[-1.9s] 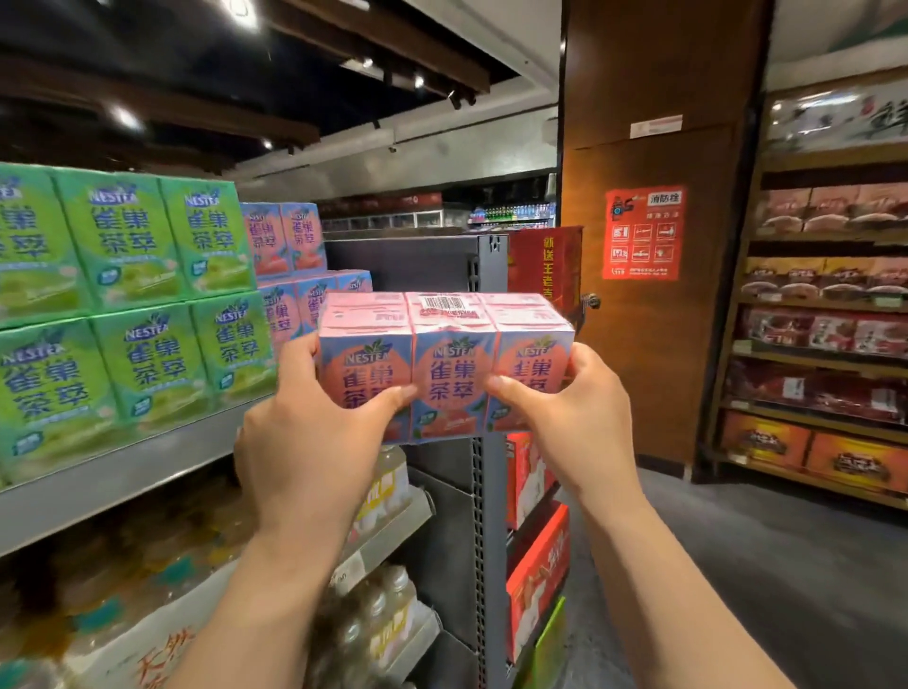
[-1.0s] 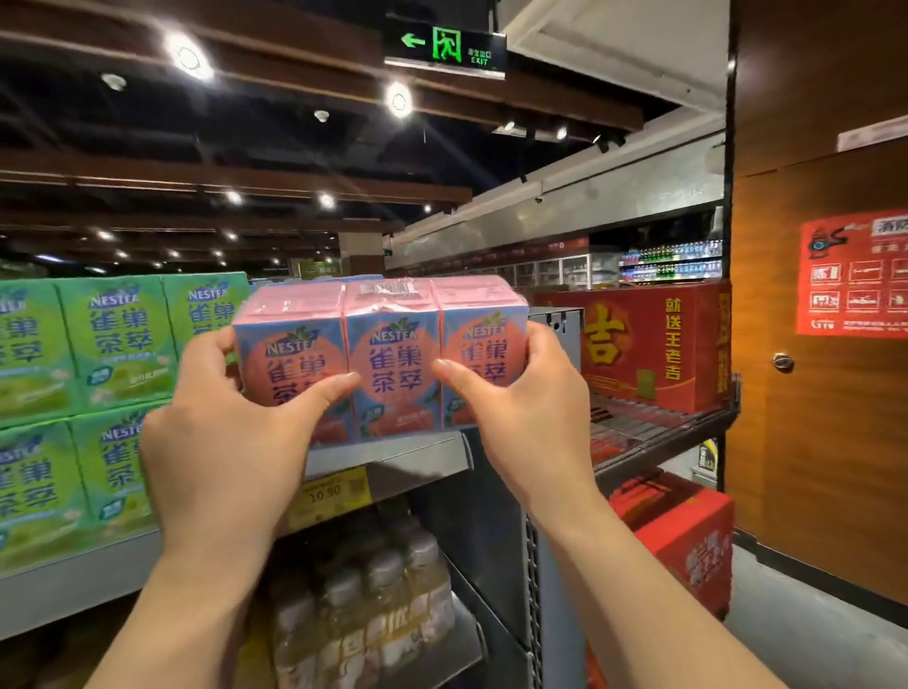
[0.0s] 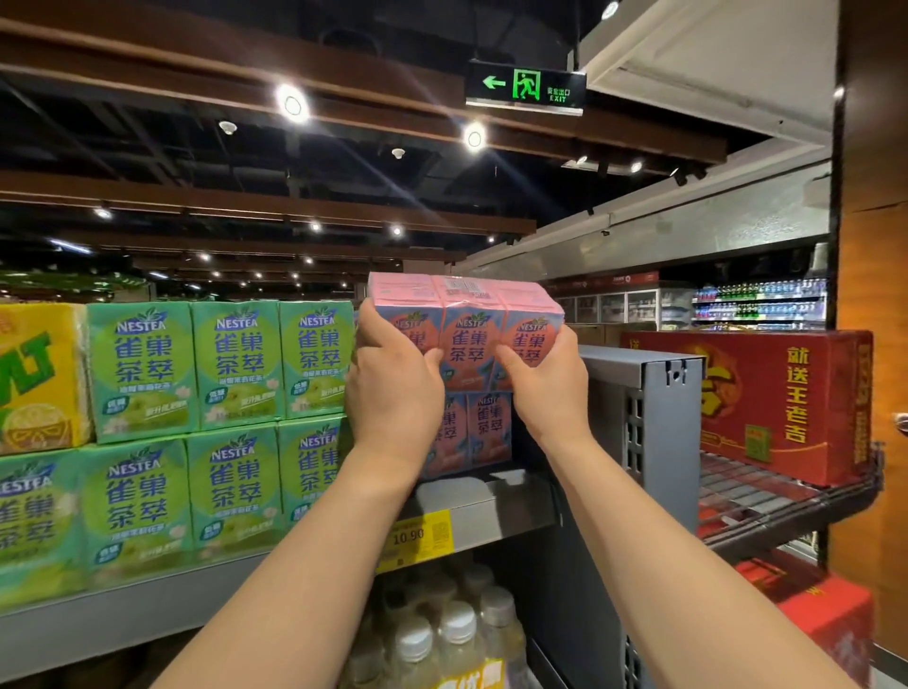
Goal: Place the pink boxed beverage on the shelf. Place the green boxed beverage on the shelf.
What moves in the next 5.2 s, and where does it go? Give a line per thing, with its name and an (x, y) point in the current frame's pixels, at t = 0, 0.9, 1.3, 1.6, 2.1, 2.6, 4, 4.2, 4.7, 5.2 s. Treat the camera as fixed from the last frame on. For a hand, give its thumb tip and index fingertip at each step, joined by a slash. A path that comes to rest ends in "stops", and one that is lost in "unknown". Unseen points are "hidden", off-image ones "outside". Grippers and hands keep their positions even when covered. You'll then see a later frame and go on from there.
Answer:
pink Nestea carton pack: (465, 335) (446, 344) stops
left hand: (437, 348)/(361, 303) (421, 349)/(372, 295) (408, 348)/(365, 299) (405, 353)/(365, 300) (456, 433)/(421, 381) outside/(222, 639) unknown
right hand: (499, 342)/(534, 326) (452, 371)/(506, 301) (445, 366)/(490, 306) (451, 373)/(488, 313) (480, 469)/(492, 420) outside/(317, 650) unknown

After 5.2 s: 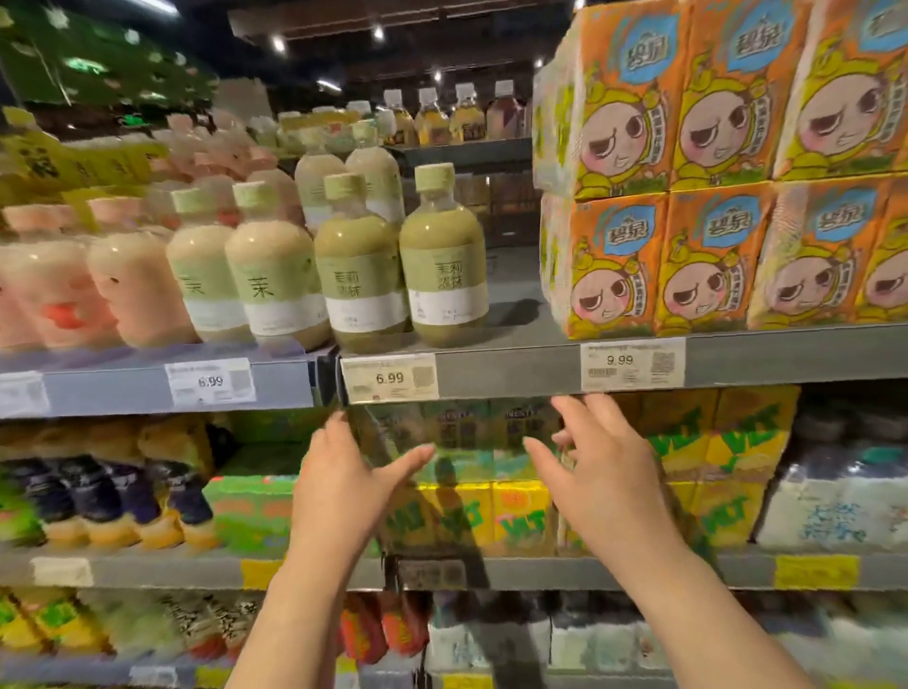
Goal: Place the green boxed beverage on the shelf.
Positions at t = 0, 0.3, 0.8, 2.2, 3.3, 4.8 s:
green Nestea carton pack: (457, 439) (459, 439) (449, 446) outside hidden outside
left hand: (436, 444)/(363, 420) (419, 434)/(387, 419) (410, 440)/(365, 436) outside unknown
right hand: (525, 446)/(542, 409) (506, 425)/(541, 415) (495, 439)/(536, 398) unknown

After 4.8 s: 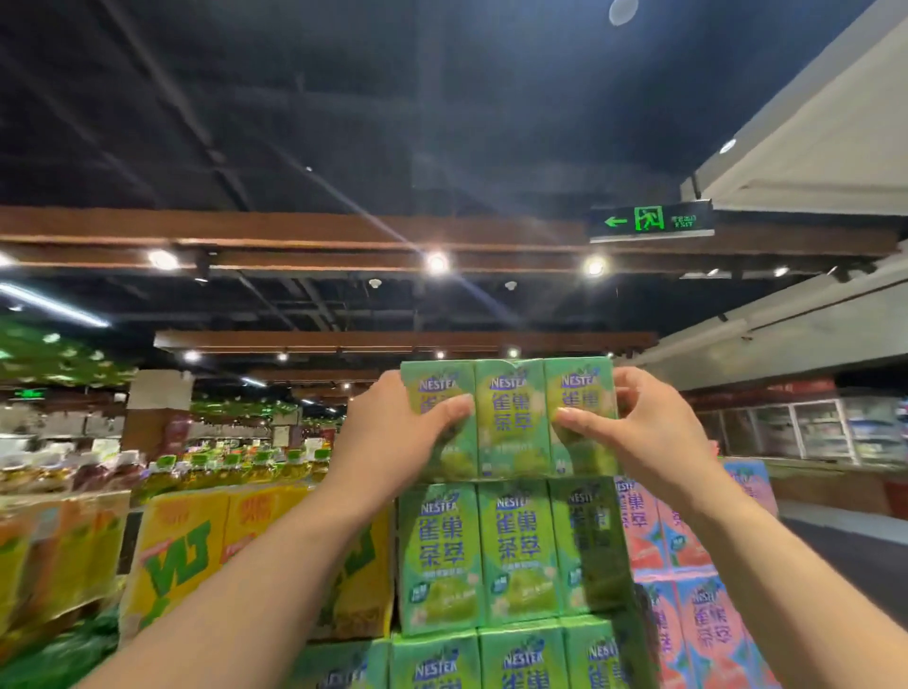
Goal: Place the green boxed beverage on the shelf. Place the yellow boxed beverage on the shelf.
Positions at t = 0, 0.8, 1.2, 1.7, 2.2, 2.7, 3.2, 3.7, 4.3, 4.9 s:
yellow VLT carton pack: (241, 554) (241, 554) (241, 554) (262, 562) (238, 565) (204, 575) (91, 650) hidden hidden hidden
left hand: (476, 396)/(441, 398) (460, 426)/(416, 407) (360, 506)/(313, 440) (233, 558)/(200, 482) (205, 574)/(152, 497) (187, 570)/(144, 490) (45, 667)/outside unknown
right hand: (551, 412)/(581, 396) (544, 415)/(571, 388) (465, 500)/(488, 463) (299, 575)/(355, 481) (278, 585)/(335, 488) (242, 565)/(292, 522) (154, 642)/(287, 549) outside unknown

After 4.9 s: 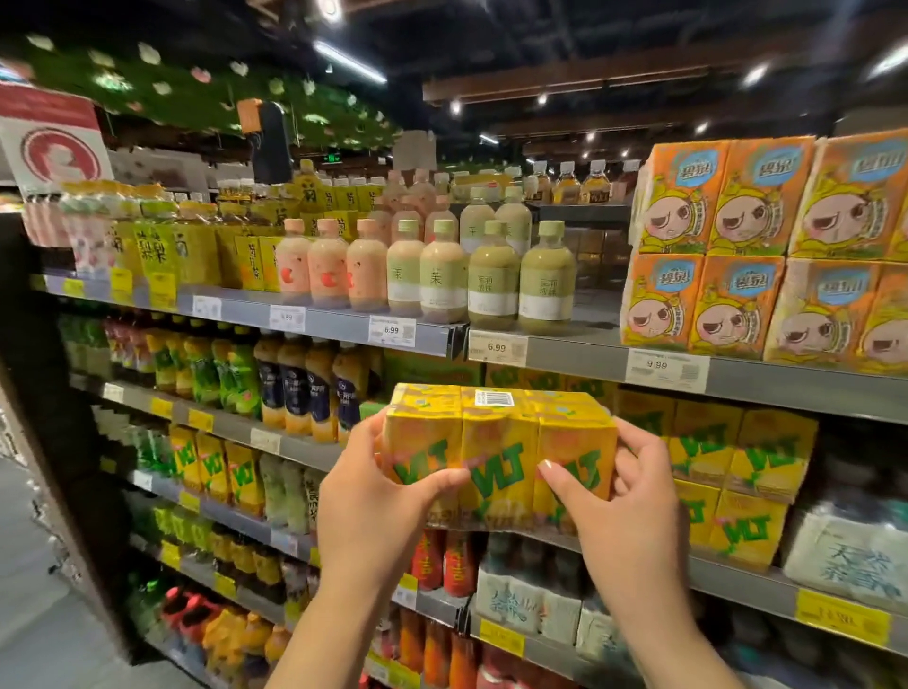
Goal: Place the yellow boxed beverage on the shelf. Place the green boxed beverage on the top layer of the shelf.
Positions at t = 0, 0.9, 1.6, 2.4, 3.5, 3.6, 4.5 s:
yellow VLT carton pack: (498, 457) (512, 413) (535, 409) stops
left hand: (470, 476)/(414, 419) (490, 418)/(457, 379) (512, 398)/(475, 396) (502, 418)/(476, 374) outside outside outside
right hand: (537, 469)/(599, 422) (531, 417)/(580, 391) (565, 407)/(617, 402) (574, 435)/(612, 432) outside outside outside

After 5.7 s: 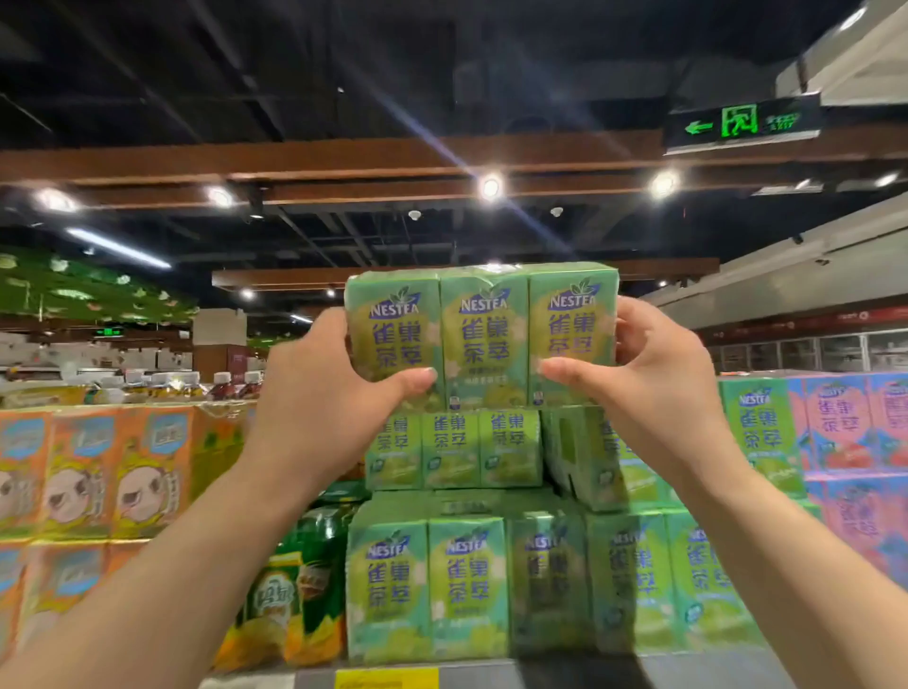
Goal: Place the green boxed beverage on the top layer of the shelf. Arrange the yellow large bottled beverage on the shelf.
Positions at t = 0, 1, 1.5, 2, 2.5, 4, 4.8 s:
green Nestea carton pack: (484, 338) (462, 451) (471, 450) (473, 442) (473, 442) hidden hidden
left hand: (435, 372)/(387, 338) (408, 471)/(367, 433) (420, 472)/(368, 443) (384, 559)/(336, 469) outside unknown
right hand: (538, 366)/(562, 317) (495, 470)/(560, 423) (505, 468)/(580, 457) (483, 564)/(521, 538) outside unknown

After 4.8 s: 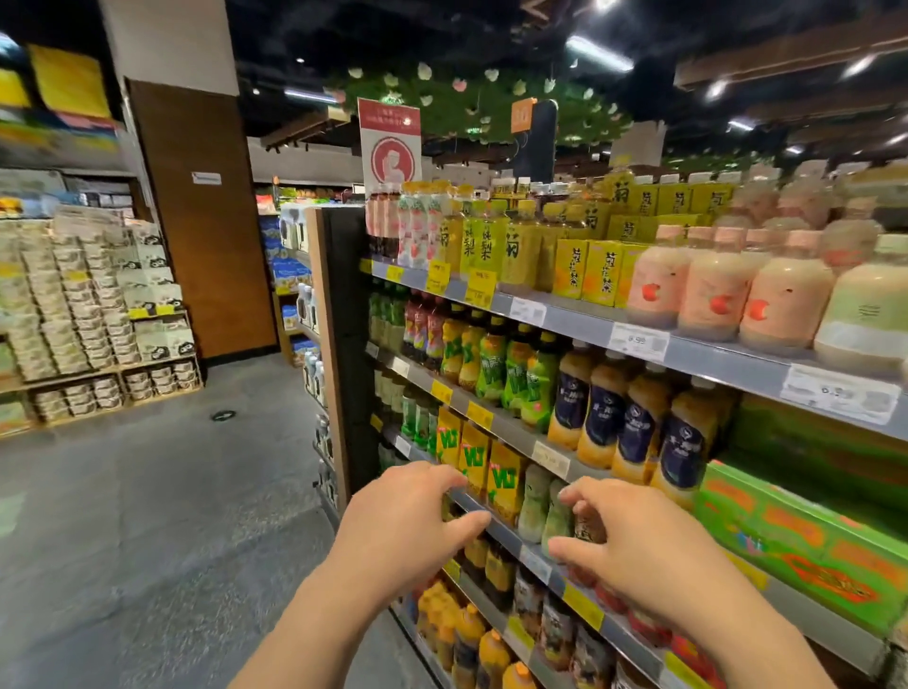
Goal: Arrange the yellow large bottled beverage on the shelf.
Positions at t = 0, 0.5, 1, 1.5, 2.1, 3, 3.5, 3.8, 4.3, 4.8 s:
yellow-green pear drink bottle: (475, 241) (475, 241) (475, 241) (475, 241) (475, 241) (466, 246) (457, 241) (444, 221) (460, 209) (512, 244)
yellow chrysanthemum tea bottle: (521, 249) (521, 249) (521, 249) (521, 249) (521, 249) (517, 255) (505, 250) (506, 250) (504, 231) (520, 255)
left hand: (498, 508)/(476, 468) (399, 363)/(406, 350) (438, 268)/(444, 252) (452, 190)/(458, 170) (468, 196)/(472, 202) (473, 202)/(484, 192) (460, 202)/(474, 189) (445, 177)/(457, 163) (459, 154)/(473, 149) (523, 194)/(515, 202)
right hand: (535, 540)/(545, 491) (406, 376)/(429, 359) (447, 295)/(459, 286) (435, 205)/(447, 195) (481, 194)/(494, 185) (504, 207)/(519, 197) (494, 208)/(505, 195) (496, 207)/(508, 193) (492, 175)/(505, 161) (508, 197)/(523, 182)

